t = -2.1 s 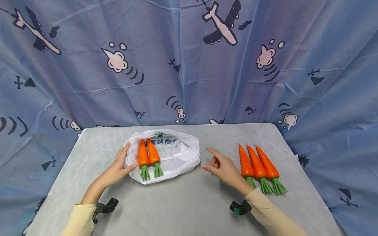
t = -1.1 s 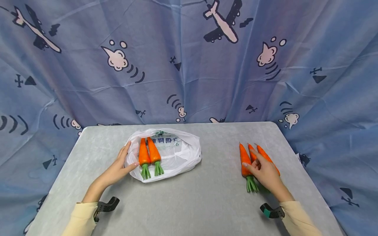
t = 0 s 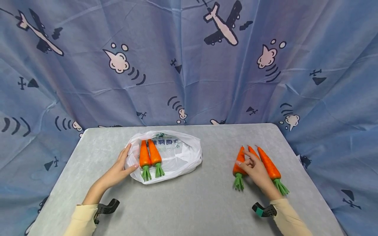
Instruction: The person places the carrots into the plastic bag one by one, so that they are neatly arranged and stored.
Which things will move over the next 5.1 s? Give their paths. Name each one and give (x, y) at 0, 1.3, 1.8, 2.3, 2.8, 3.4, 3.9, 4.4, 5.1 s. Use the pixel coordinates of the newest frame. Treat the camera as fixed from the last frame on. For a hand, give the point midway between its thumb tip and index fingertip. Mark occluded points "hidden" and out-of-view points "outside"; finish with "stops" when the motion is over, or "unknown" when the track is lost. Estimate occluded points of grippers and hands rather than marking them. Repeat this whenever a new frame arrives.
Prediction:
orange carrot with green top: (239, 167) (230, 159) (228, 158) (229, 158) (228, 157) (221, 155) (209, 154) (195, 155) (177, 155)
right hand: (246, 155) (237, 153) (234, 153) (234, 153) (233, 151) (225, 150) (214, 148) (199, 151) (180, 150)

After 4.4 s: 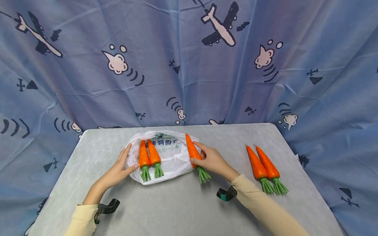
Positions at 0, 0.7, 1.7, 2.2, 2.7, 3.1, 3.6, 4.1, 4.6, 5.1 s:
orange carrot with green top: (194, 155) (176, 155) (164, 154) stops
right hand: (198, 151) (179, 150) (167, 149) (166, 148) (168, 148) (168, 149) (169, 148) (177, 146) (212, 146) (252, 148)

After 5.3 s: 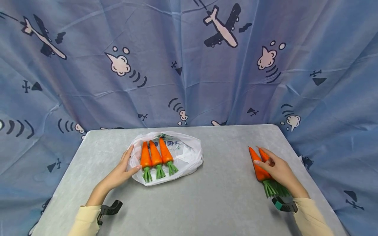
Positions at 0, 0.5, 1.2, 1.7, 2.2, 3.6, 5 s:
orange carrot with green top: (260, 170) (258, 169) (252, 167) (249, 167) (247, 168) (210, 155) (178, 154)
right hand: (263, 154) (264, 160) (257, 161) (253, 162) (251, 162) (212, 150) (180, 150)

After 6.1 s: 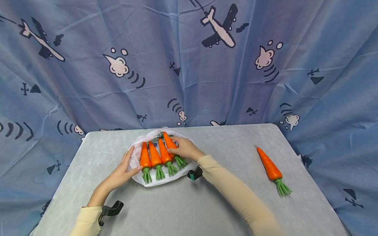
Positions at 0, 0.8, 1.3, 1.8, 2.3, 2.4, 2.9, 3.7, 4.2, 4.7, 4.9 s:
orange carrot with green top: (272, 169) (272, 169) (272, 169) (272, 169) (272, 169) (272, 169) (272, 169) (271, 168) (270, 168) (254, 165) (244, 164)
right hand: (175, 144) (178, 148) (178, 148) (187, 142) (218, 143) (225, 144) (260, 147) (274, 163) (274, 163) (258, 160) (246, 160)

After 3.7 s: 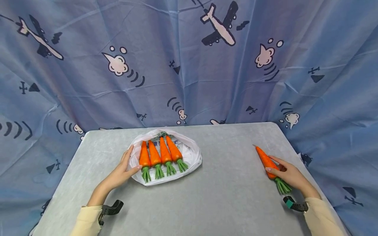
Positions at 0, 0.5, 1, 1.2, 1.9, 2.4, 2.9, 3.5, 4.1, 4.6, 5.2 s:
orange carrot with green top: (270, 167) (270, 167) (254, 164) (244, 163) (213, 161) (198, 159) (187, 154) (181, 146) (179, 143) (179, 142) (182, 146)
right hand: (274, 162) (274, 162) (257, 158) (246, 159) (216, 157) (200, 154) (188, 149) (184, 144) (184, 141) (185, 143) (189, 145)

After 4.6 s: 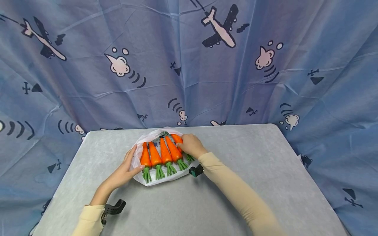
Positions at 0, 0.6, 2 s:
left hand: (147, 155) (146, 155) (140, 152)
right hand: (186, 144) (189, 146) (191, 149)

